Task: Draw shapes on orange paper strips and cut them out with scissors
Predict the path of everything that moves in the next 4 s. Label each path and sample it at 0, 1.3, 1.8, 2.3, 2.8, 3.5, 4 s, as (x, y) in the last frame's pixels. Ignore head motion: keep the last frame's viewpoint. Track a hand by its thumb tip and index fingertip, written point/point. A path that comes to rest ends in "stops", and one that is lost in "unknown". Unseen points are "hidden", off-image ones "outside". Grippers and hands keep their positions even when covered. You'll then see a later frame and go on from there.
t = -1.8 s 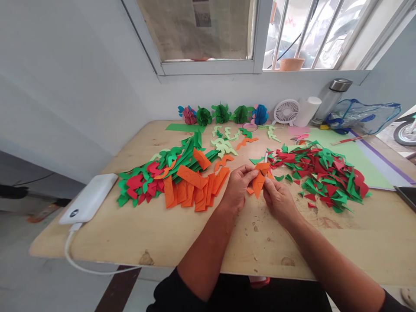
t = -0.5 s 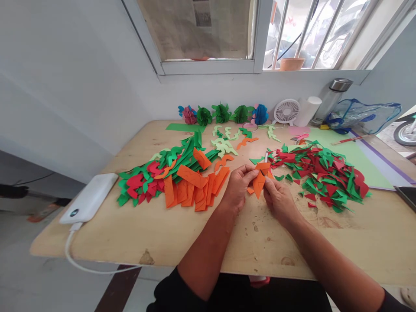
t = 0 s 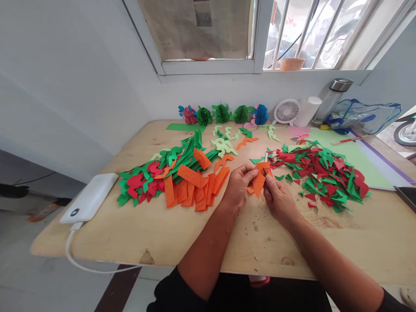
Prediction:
small dark-bladed scissors: (266, 175) (273, 175) (275, 174) stops
right hand: (266, 174)/(269, 192) (266, 176)/(272, 190) (267, 176)/(273, 189) (267, 176)/(271, 182) (266, 177)/(271, 182) (265, 177)/(270, 185) (264, 179)/(273, 187)

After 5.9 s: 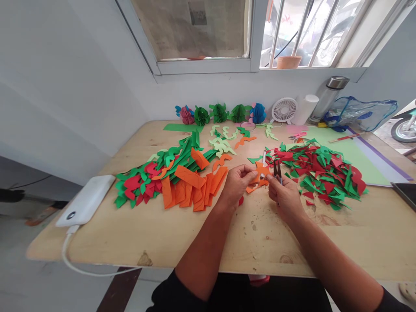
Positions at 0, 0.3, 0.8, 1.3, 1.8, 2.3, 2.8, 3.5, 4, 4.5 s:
folded orange paper strip: (261, 172) (261, 171) (258, 167) (254, 165) (250, 164) (253, 165) stops
small dark-bladed scissors: (278, 173) (276, 174) (281, 174) (278, 177) (272, 178) (264, 180) stops
left hand: (262, 172)/(256, 177) (260, 171)/(255, 174) (263, 172)/(259, 173) (253, 167)/(250, 169) (250, 165)/(246, 168) (253, 167)/(249, 168) stops
right hand: (266, 175)/(274, 184) (264, 175)/(274, 185) (269, 173)/(277, 184) (281, 167)/(269, 177) (273, 170)/(264, 181) (264, 174)/(258, 187) stops

